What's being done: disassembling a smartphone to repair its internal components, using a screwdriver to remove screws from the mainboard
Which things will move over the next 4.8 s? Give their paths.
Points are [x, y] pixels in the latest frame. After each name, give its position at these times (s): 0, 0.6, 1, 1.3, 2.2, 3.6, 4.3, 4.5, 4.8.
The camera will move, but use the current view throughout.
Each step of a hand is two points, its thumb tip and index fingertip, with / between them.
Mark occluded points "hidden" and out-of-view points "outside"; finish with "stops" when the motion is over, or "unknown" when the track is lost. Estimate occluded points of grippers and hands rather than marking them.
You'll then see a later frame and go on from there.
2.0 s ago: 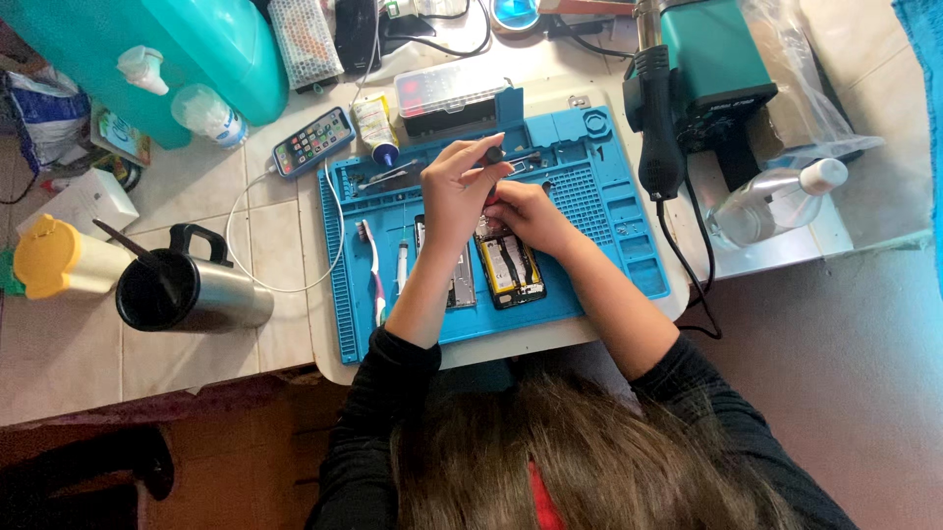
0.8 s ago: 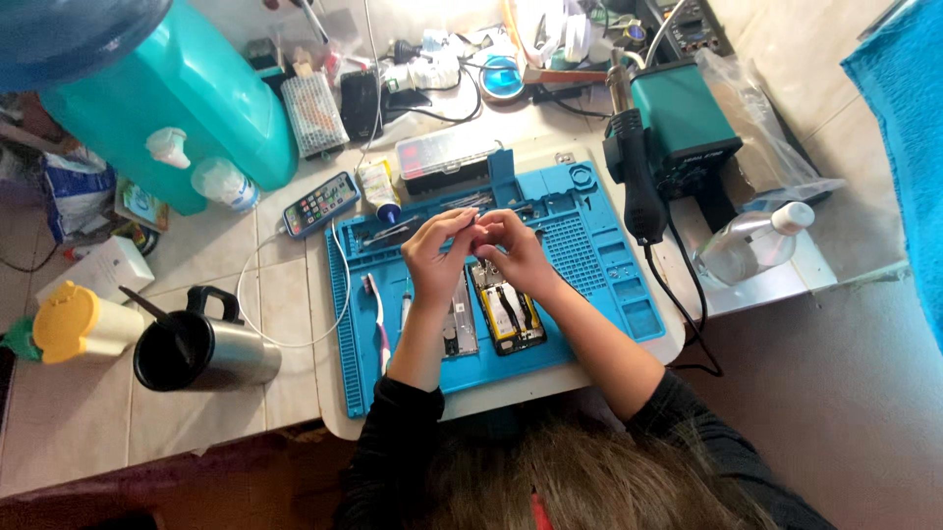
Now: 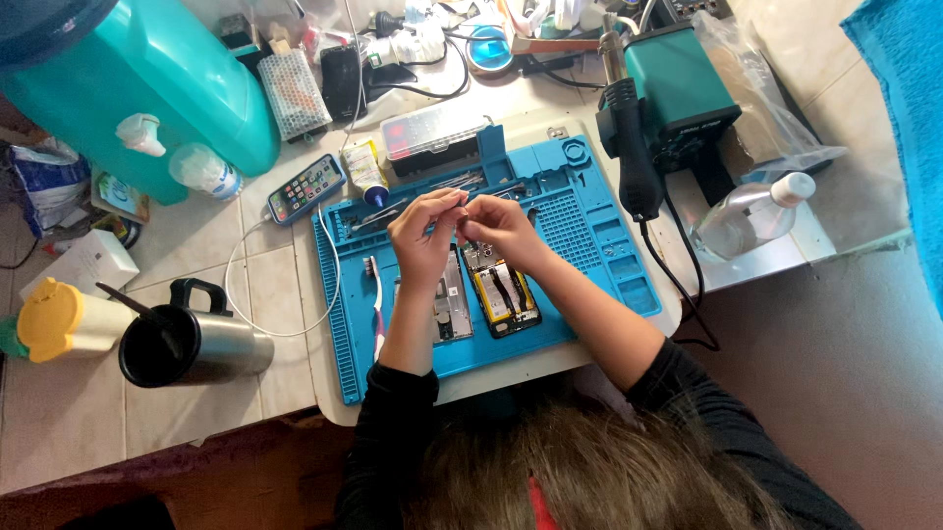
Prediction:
red and black precision screwdriver: [461, 216] [467, 217] [469, 215] [481, 217] [460, 213] [470, 220] stops
left hand: [463, 204]/[460, 199] [472, 201]/[468, 196] [470, 204]/[469, 198] [489, 209]/[484, 202] [470, 209]/[463, 197] [468, 210]/[468, 207] [474, 215]/[472, 210] [472, 215]/[471, 208] [466, 214]/[466, 210]
right hand: [451, 230]/[456, 227] [461, 219]/[463, 221] [454, 229]/[462, 221] [490, 202]/[470, 210] [458, 225]/[457, 220] [456, 240]/[469, 216] [459, 236]/[467, 225] [461, 238]/[468, 224] [461, 250]/[471, 222]

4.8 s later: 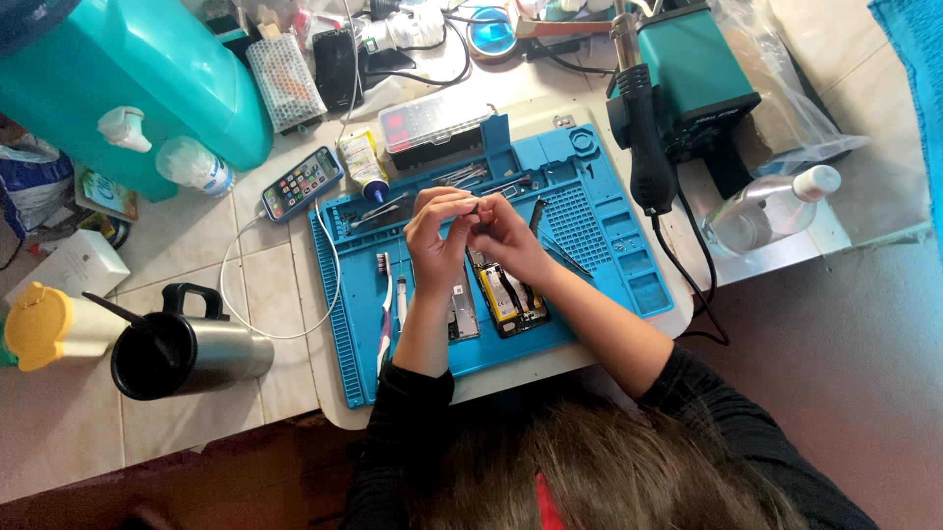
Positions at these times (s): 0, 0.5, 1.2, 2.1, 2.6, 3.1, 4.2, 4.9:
red and black precision screwdriver: [476, 216] [473, 213] [473, 214] [471, 219] [467, 213] [473, 218] [481, 224] [492, 204]
left hand: [477, 211]/[476, 206] [480, 217]/[473, 197] [470, 224]/[473, 199] [462, 211]/[461, 197] [479, 221]/[466, 201] [478, 206]/[471, 206] [484, 216]/[484, 197] [486, 283]/[474, 258]
right hand: [468, 246]/[479, 218] [476, 218]/[469, 207] [464, 245]/[480, 228] [459, 240]/[470, 224] [457, 237]/[465, 224] [462, 237]/[475, 227] [467, 247]/[473, 236] [473, 242]/[481, 229]

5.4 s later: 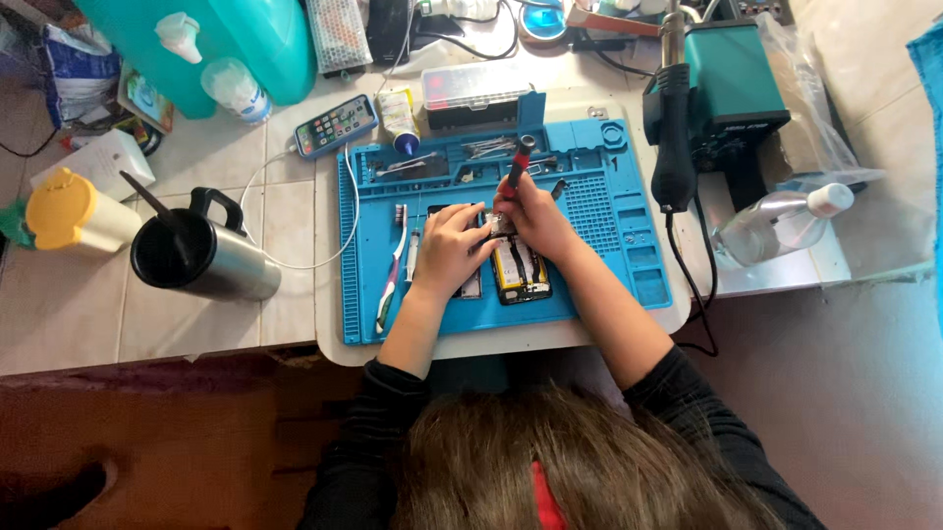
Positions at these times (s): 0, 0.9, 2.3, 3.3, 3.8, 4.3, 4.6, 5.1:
left hand: [495, 242]/[492, 229] [490, 238]/[494, 229] [523, 169]/[527, 152] [511, 144]/[513, 141] [514, 135]/[508, 140] stops
right hand: [494, 203]/[499, 190] [495, 202]/[500, 188] [495, 203]/[499, 204] [526, 178]/[530, 173] [439, 396]/[443, 375] [435, 425]/[445, 416] [419, 462]/[427, 455] [473, 362]/[474, 368]

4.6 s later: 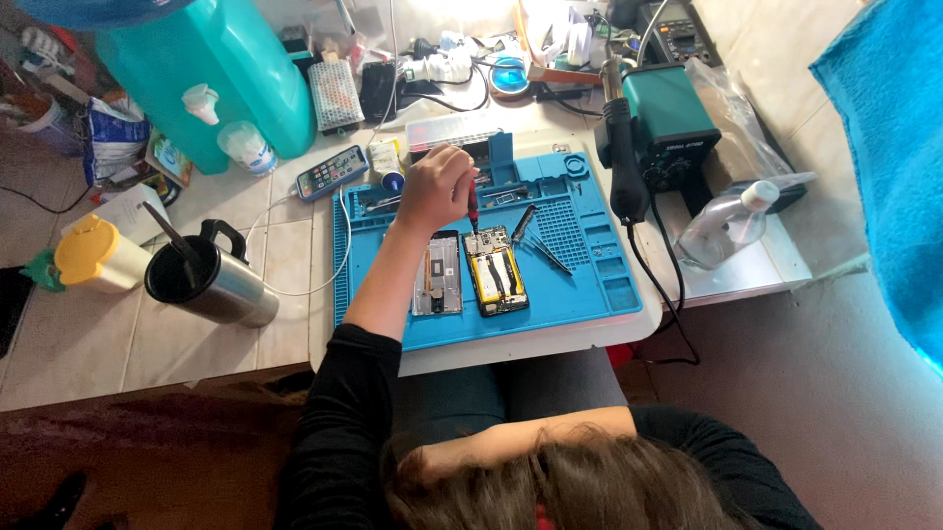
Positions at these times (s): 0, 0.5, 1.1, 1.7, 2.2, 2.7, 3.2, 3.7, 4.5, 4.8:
red and black precision screwdriver: [473, 200] [472, 196] [470, 193] [474, 186] [467, 194] [470, 189] [469, 187] [472, 190] [453, 187] [518, 175]
left hand: [476, 167]/[466, 175] [472, 163]/[464, 170] [487, 169]/[474, 174] [487, 163]/[478, 166] [473, 172]/[469, 168] [471, 174]/[469, 170] [470, 174]/[468, 169] [476, 178]/[475, 174] [451, 168]/[445, 153] [467, 228]/[456, 223]
right hand: [403, 479]/[411, 473] [442, 358]/[444, 364] [459, 211]/[475, 197] [459, 211]/[469, 199] [468, 196]/[468, 174] [467, 183]/[457, 181] [479, 181]/[463, 185] [482, 172]/[465, 208] [454, 218]/[455, 206] [482, 194]/[497, 181]

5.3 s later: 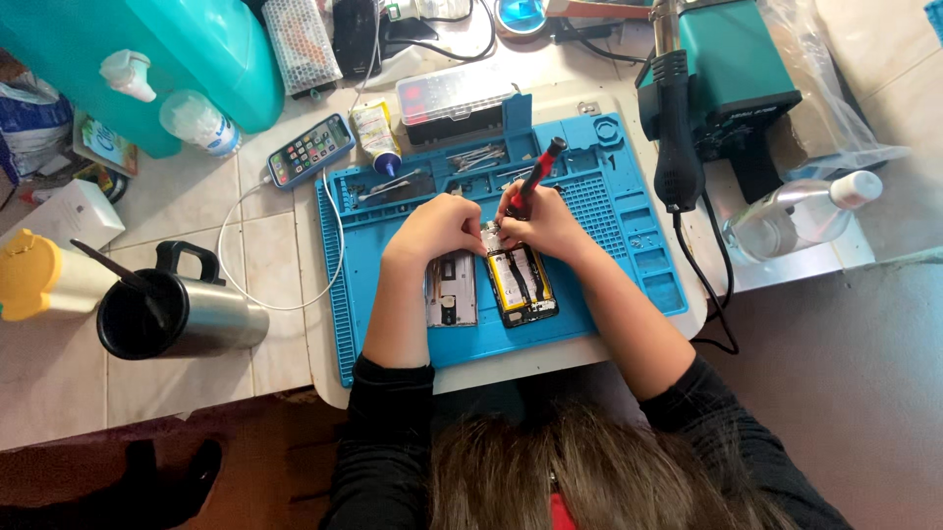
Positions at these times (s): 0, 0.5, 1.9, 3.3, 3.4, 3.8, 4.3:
red and black precision screwdriver: [535, 177] [533, 176] [535, 175] [537, 175] [537, 175] [539, 172] [493, 182]
left hand: [483, 253]/[475, 242] [468, 243]/[458, 233] [482, 229]/[478, 223] [485, 231]/[478, 224] [485, 230]/[478, 224] [486, 201]/[483, 196] [484, 172]/[489, 148]
right hand: [504, 223]/[494, 214] [500, 223]/[497, 210] [502, 221]/[497, 210] [505, 221]/[500, 210] [504, 220]/[499, 209] [499, 210]/[500, 176] [493, 218]/[493, 209]

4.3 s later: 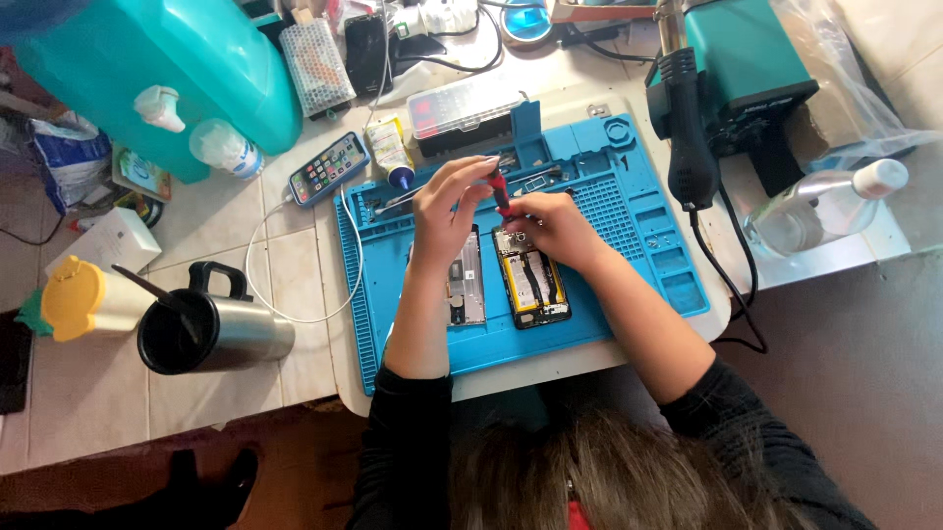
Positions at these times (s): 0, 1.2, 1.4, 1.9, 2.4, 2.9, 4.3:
left hand: [490, 184]/[493, 160] [499, 188]/[500, 167] [499, 188]/[500, 167] [508, 190]/[499, 171] [505, 187]/[502, 176] stops
right hand: [503, 228]/[502, 219] [502, 227]/[502, 226] [501, 226]/[503, 225] [491, 220]/[504, 203] [492, 209]/[496, 203] [501, 195]/[498, 175] [491, 216]/[502, 197]

